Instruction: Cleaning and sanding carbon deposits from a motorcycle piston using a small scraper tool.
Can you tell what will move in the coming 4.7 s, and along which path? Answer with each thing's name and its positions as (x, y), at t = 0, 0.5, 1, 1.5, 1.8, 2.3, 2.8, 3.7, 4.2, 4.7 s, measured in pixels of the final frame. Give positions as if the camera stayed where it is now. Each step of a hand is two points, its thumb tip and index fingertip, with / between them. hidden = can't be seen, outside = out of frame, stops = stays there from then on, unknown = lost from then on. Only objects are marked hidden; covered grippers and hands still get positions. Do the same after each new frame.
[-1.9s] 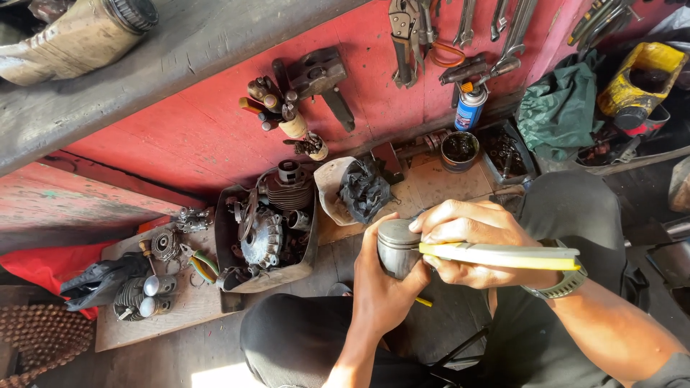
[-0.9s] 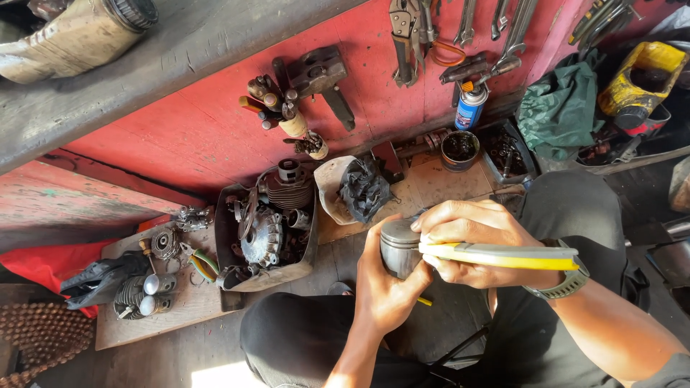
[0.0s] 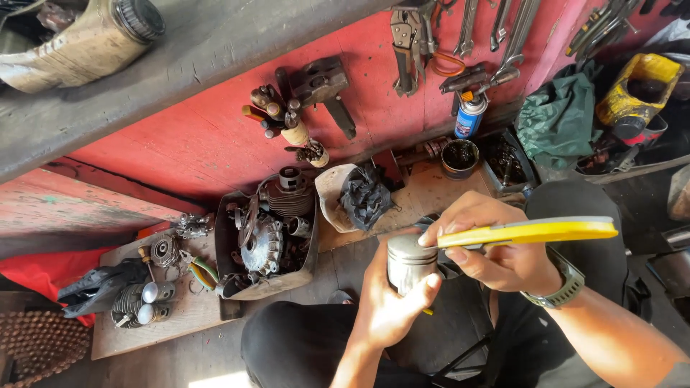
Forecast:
metal piston: (412, 263) (412, 264) (407, 258) (404, 257) (406, 258) (405, 255) (375, 247) (361, 217) (362, 255) (361, 266)
yellow utility knife: (526, 232) (526, 240) (515, 256) (507, 257) (510, 258) (507, 255) (544, 212) (501, 174) (468, 213) (462, 229)
left hand: (436, 278)/(419, 234) (439, 278)/(419, 232) (436, 272)/(409, 229) (435, 269)/(407, 226) (437, 271)/(408, 227) (436, 267)/(406, 226) (362, 238)/(367, 208) (378, 207)/(351, 211) (379, 256)/(353, 256) (375, 268)/(353, 264)
right hand: (453, 251)/(453, 230) (451, 258)/(450, 236) (440, 263)/(440, 247) (438, 258)/(434, 255) (437, 257)/(436, 246) (436, 263)/(437, 246) (475, 193)/(475, 174) (477, 149)/(477, 147) (457, 209)/(468, 205) (448, 229)/(466, 222)

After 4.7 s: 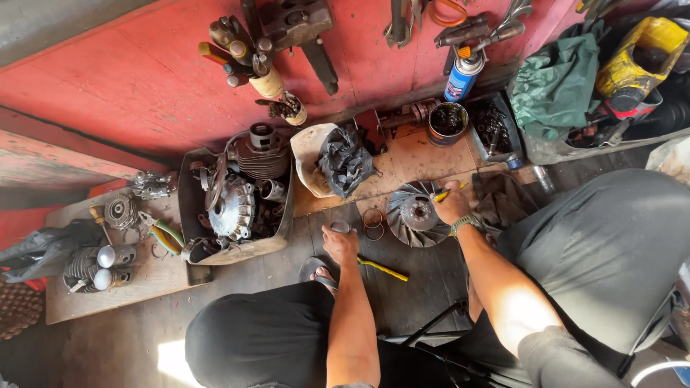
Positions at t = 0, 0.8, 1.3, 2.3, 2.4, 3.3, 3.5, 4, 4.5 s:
yellow utility knife: (443, 195) (446, 202) (446, 201) (523, 154) (552, 146) (661, 114) (661, 112) (648, 113) (637, 113)
finned metal flywheel: (418, 213) (424, 213) (423, 210) (485, 143) (514, 120) (634, 72) (633, 71) (628, 75) (620, 82)
left hand: (354, 232)/(331, 228) (387, 219)/(368, 218) (400, 209)/(385, 228) (454, 153)/(429, 152) (479, 137)/(448, 130) (578, 86)/(557, 67) (581, 83)/(559, 65) (585, 76)/(560, 64) (575, 83)/(554, 66)
right hand: (429, 194)/(448, 188) (432, 200)/(452, 191) (432, 201)/(453, 190) (494, 149)/(527, 142) (524, 135)/(561, 131) (638, 101)/(685, 104) (638, 99)/(683, 104) (630, 101)/(674, 107) (616, 105)/(669, 107)

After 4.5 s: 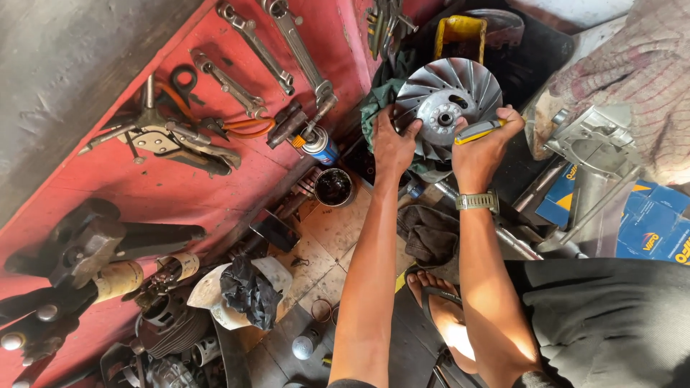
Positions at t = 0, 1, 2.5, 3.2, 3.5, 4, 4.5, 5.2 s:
yellow utility knife: (479, 130) (420, 212) (260, 352) (260, 374) stops
finned metal flywheel: (448, 107) (422, 162) stops
round silver engine cover: (169, 374) (169, 374) (169, 374) (181, 378) (172, 385) outside outside (314, 345)
left hand: (416, 116)/(391, 106) (382, 215)/(382, 208) (251, 372)/(256, 375) (216, 378)/outside outside outside outside (336, 367)/(302, 337)
right hand: (461, 120)/(502, 110) (406, 203)/(429, 187) (283, 364)/(261, 347) (265, 375)/(248, 363) (258, 382)/(239, 370) (276, 332)/(262, 319) (298, 302)/(287, 293) (358, 343)/(359, 331)

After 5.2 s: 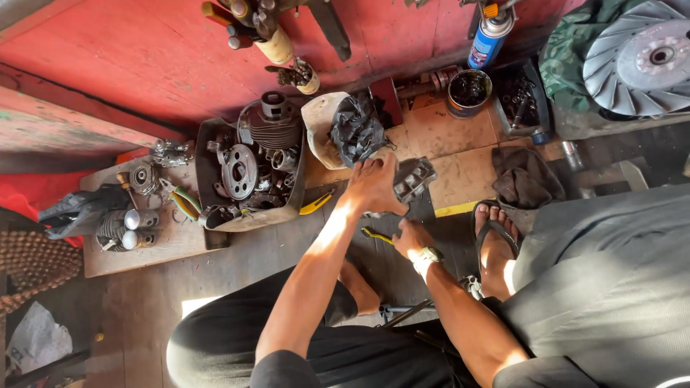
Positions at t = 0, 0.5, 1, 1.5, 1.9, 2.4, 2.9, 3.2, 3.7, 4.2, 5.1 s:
metal piston: (353, 206) (353, 206) (353, 206) (353, 206) (353, 206) (353, 206) (357, 209) (366, 181) (361, 206) (361, 212) (363, 214)
round silver engine cover: (408, 181) (434, 159) (433, 152) (422, 146) (399, 173) stops
thin piston ring: (397, 203) (397, 203) (397, 203) (397, 203) (394, 207) (391, 192) (386, 168) (381, 143) (390, 135) (378, 140) (360, 190)
left hand: (404, 215)/(393, 176) (439, 206)/(439, 173) (454, 188)/(456, 179) (469, 196)/(453, 169) (358, 183)/(353, 190) (331, 202)/(332, 199) (366, 218)/(352, 206) (378, 194)/(362, 167) (365, 198)/(365, 164) (397, 225)/(372, 180) (401, 227)/(362, 175)
right hand: (395, 235)/(400, 228) (400, 240)/(396, 229) (401, 227)/(404, 210) (392, 229)/(397, 212) (392, 221)/(394, 219) (385, 227)/(389, 225) (387, 190)/(393, 184) (393, 139)/(387, 141) (431, 133)/(420, 134) (424, 144)/(411, 152) (395, 176)/(380, 173)

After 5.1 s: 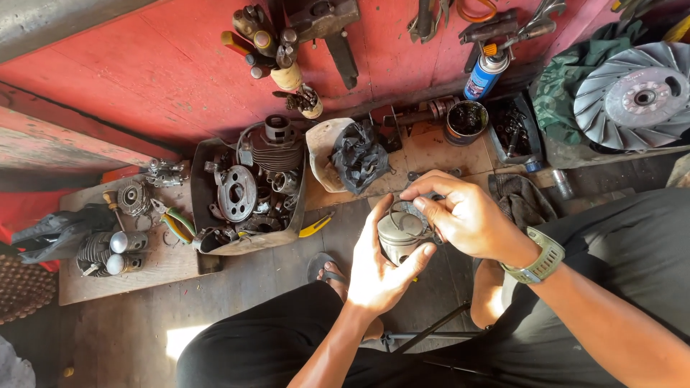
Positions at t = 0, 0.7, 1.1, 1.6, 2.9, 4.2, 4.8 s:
metal piston: (403, 237) (398, 237) (398, 237) (397, 235) (385, 236) (383, 238) (394, 245)
thin piston ring: (408, 213) (398, 225) (397, 223) (394, 219) (386, 233) (379, 232) (388, 236)
left hand: (432, 250)/(386, 197) (428, 251)/(391, 214) (423, 250)/(383, 210) (423, 248)/(378, 195) (390, 259)/(369, 214) (373, 243)/(366, 219) (375, 242)/(375, 219)
right hand: (421, 198)/(405, 195) (411, 233)/(401, 217) (414, 227)/(401, 229) (415, 222)/(405, 227) (401, 258)/(408, 234) (394, 248)/(399, 237) (401, 242)/(400, 244)

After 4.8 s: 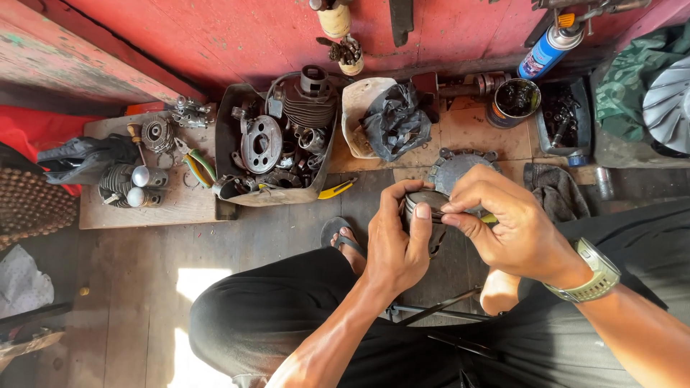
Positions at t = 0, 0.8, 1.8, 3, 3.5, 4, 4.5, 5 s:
metal piston: (427, 218) (429, 219) (423, 221) (442, 228) (442, 230) (449, 235) (446, 239) (449, 246)
thin piston ring: (428, 206) (430, 206) (426, 209) (442, 228) (442, 229) (445, 206) (439, 210) (438, 215)
left hand: (417, 209)/(418, 187) (393, 203)/(419, 188) (414, 225)/(414, 193) (438, 257)/(415, 206) (435, 258)/(415, 209) (428, 215)/(438, 212) (423, 227)/(426, 218) (436, 242)/(427, 212)
right hand: (446, 212)/(444, 215) (452, 213)/(449, 219) (450, 218)/(442, 211) (465, 260)/(483, 238) (467, 260)/(483, 241) (467, 197)/(462, 200) (466, 192)/(457, 198) (469, 197)/(459, 199)

